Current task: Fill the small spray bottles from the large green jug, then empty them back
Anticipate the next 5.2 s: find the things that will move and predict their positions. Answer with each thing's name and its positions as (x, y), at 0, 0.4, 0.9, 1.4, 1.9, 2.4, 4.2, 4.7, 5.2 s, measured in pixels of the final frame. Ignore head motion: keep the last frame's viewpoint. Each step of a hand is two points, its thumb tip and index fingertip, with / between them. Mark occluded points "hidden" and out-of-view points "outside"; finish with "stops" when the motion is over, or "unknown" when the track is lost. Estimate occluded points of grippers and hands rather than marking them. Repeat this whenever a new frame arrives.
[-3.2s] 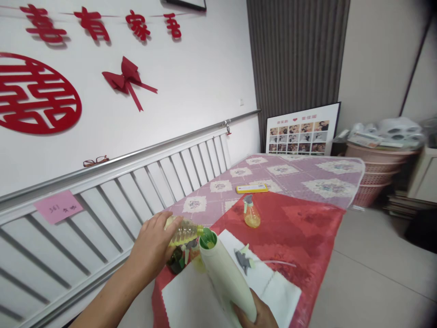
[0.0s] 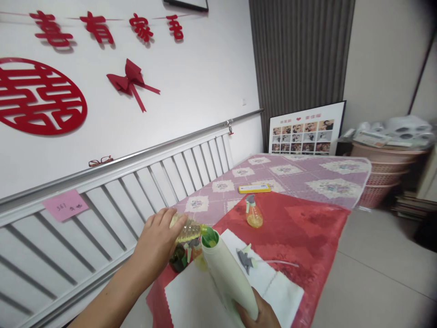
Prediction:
ribbed yellow spray bottle: (185, 229) (186, 228) (186, 227) (187, 226) (187, 224) (192, 214) outside outside outside
grey trigger spray head with tube: (245, 260) (245, 260) (245, 260) (245, 260) (245, 260) (245, 260) hidden (258, 214) (218, 235)
left hand: (167, 235)/(186, 216) (169, 233)/(186, 216) (168, 233)/(187, 215) (168, 231)/(188, 214) (172, 227)/(190, 213) (188, 225)/(203, 215) outside/(167, 312) outside/(167, 313) outside/(169, 316)

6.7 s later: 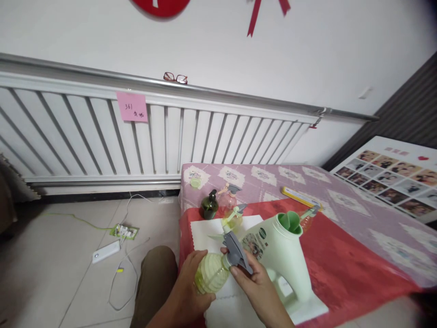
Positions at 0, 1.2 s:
grey trigger spray head with tube: (236, 252) (246, 254)
left hand: (203, 297)/(206, 254) (216, 296)/(210, 258)
right hand: (230, 263)/(225, 247) (231, 262)/(234, 253)

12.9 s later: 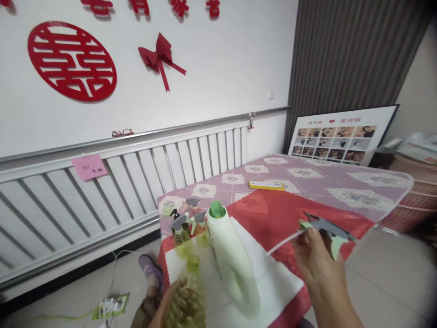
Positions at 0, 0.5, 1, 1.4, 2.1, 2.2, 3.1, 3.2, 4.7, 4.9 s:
ribbed yellow spray bottle: hidden (183, 241) (185, 219) (187, 215) (188, 210) (188, 209) (190, 206) stops
grey trigger spray head with tube: (326, 231) (284, 242) (280, 241) stops
right hand: (306, 226)/(314, 225) (274, 241)/(274, 240) (270, 241)/(269, 239) (270, 242)/(270, 241) stops

